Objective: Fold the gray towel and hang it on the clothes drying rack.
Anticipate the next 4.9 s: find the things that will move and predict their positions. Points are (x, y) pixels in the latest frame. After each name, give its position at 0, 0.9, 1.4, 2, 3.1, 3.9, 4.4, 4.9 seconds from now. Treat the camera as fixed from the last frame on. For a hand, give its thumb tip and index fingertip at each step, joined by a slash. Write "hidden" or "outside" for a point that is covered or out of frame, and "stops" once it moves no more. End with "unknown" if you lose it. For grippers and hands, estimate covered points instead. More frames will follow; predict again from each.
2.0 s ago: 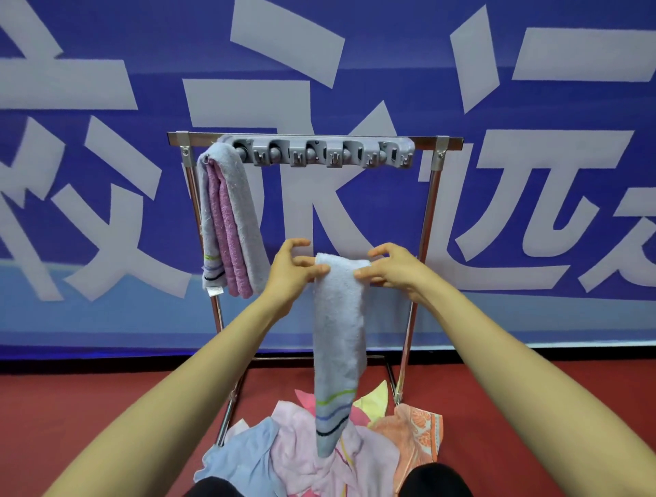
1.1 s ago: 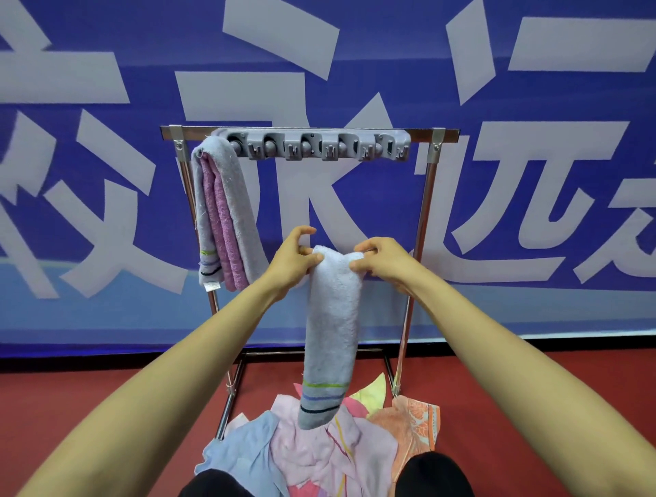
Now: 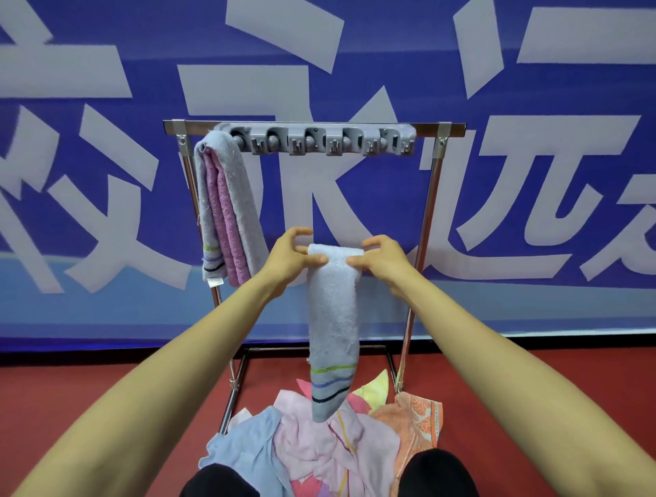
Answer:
gray towel with striped end: (334, 326) (320, 317) (326, 320) (303, 286) (310, 235) (272, 213) (276, 218) (273, 223)
left hand: (328, 260)/(314, 235) (319, 254)/(324, 234) (325, 248)/(322, 232) (301, 204)/(297, 189) (293, 149)/(295, 138) (247, 129)/(248, 121) (248, 138)/(240, 118) (238, 133)/(244, 119)
right hand: (345, 258)/(361, 245) (338, 263)/(348, 268) (326, 261)/(341, 267) (306, 199)/(302, 197) (296, 141)/(299, 136) (261, 127)/(265, 122) (267, 141)/(271, 131) (271, 137)/(265, 131)

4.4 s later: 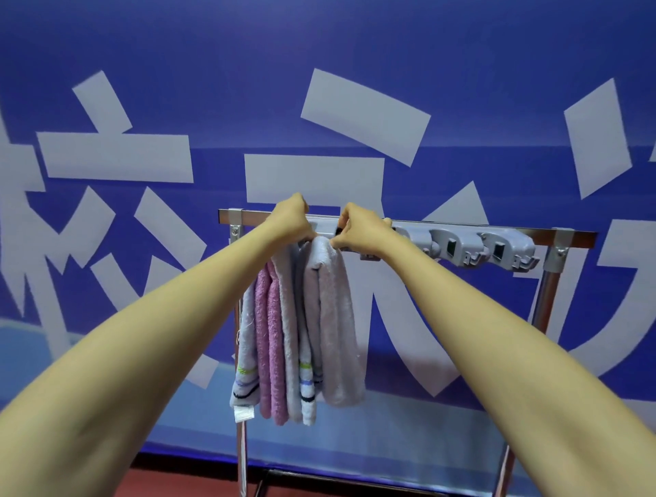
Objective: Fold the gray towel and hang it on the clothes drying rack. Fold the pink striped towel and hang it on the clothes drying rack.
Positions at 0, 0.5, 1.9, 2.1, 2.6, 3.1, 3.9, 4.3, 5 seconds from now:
gray towel with striped end: (330, 326) (327, 339) (342, 328) (324, 323) (322, 320) (337, 406) stops
left hand: (312, 237)/(305, 212) (304, 235)/(312, 218) (321, 343)/(319, 351) (309, 356)/(305, 355) (307, 420)/(308, 399) outside outside outside outside
right hand: (335, 243)/(341, 231) (344, 242)/(337, 233) (370, 350)/(373, 351) (339, 359)/(344, 359) (343, 424)/(338, 393) outside outside outside outside

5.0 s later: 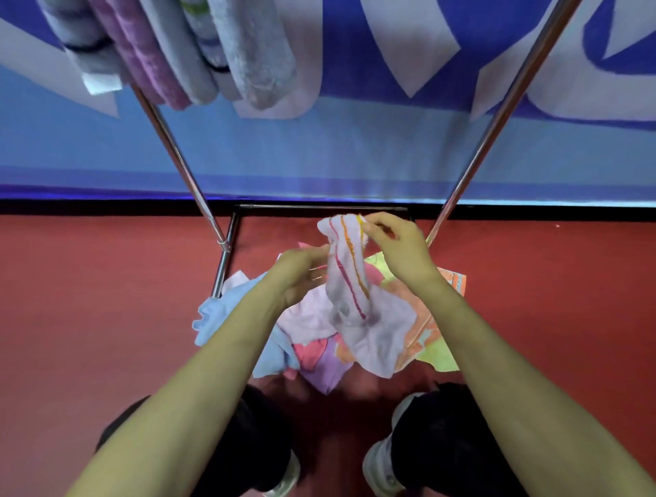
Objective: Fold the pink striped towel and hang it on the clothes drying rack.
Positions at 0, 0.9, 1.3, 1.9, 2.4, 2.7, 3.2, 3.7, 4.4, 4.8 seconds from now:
pink striped towel: (362, 302) (353, 301) (359, 293) (344, 282) (346, 283) (360, 288) (356, 281) (360, 281) (359, 277) (355, 275)
left hand: (333, 252)/(336, 255) (326, 253)/(322, 241) (342, 263)/(334, 249) (287, 212)/(288, 223) (272, 205)/(274, 210) (316, 237)/(311, 227) (321, 242)/(317, 219) (342, 232)/(327, 219) (322, 219)/(312, 206) (291, 204)/(283, 193)
right hand: (363, 223)/(357, 228) (342, 259)/(331, 247) (353, 235)/(356, 231) (374, 229)/(380, 226) (405, 243)/(401, 238) (384, 244)/(385, 245) (375, 231)/(358, 219) (346, 233)/(350, 231) (343, 236)/(349, 233) (369, 237)/(368, 235)

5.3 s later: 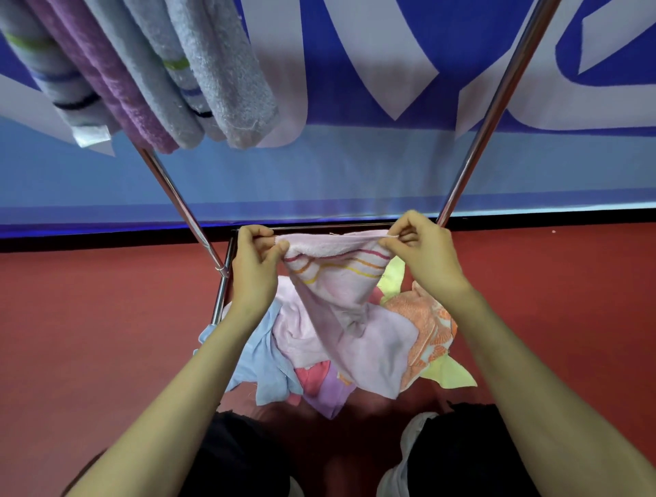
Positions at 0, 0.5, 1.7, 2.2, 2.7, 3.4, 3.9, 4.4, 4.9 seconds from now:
pink striped towel: (351, 313) (427, 278) (307, 227) (302, 149) hidden (320, 217) (380, 255) (403, 270) (370, 243)
left hand: (283, 241)/(270, 234) (268, 62)/(249, 13) unknown
right hand: (383, 240)/(392, 237) outside unknown

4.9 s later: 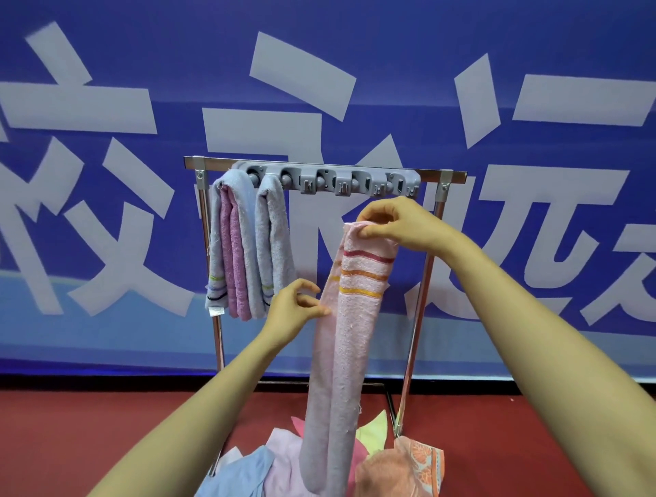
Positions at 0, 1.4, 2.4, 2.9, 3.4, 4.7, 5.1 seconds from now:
pink striped towel: (341, 354) (363, 342) (357, 346) (366, 344) (353, 352) (330, 379) (341, 361)
left hand: (331, 313)/(319, 295) (343, 346)/(332, 327) (339, 350)/(334, 338) (361, 360)/(340, 337) (343, 350)/(332, 331) (328, 305)/(320, 300) (322, 296)/(311, 293)
right hand: (356, 230)/(355, 227) (371, 204)/(372, 205) (371, 204)/(372, 205) (365, 206)/(368, 206) (402, 241)/(405, 227) (353, 314)/(363, 314) (352, 305)/(357, 304)

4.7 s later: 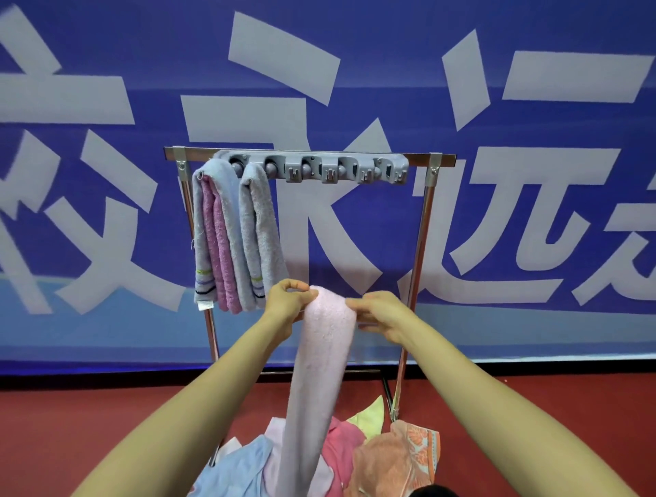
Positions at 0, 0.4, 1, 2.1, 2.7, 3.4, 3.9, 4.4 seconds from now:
pink striped towel: (320, 369) (330, 350) (339, 358) (315, 342) (297, 317) (283, 265) (282, 268) (285, 278)
left hand: (316, 295)/(307, 290) (309, 286)/(299, 283) (323, 279)/(295, 262) (311, 270)/(305, 251) (313, 266)/(303, 240) (271, 230)/(277, 216) (277, 232)/(277, 233) (279, 243)/(280, 246)
right hand: (342, 303)/(352, 303) (340, 294)/(346, 293) (349, 283)/(355, 269) (311, 274)/(329, 277) (314, 260)/(305, 251) (291, 220)/(286, 222) (290, 224)/(283, 223) (292, 234)/(290, 234)

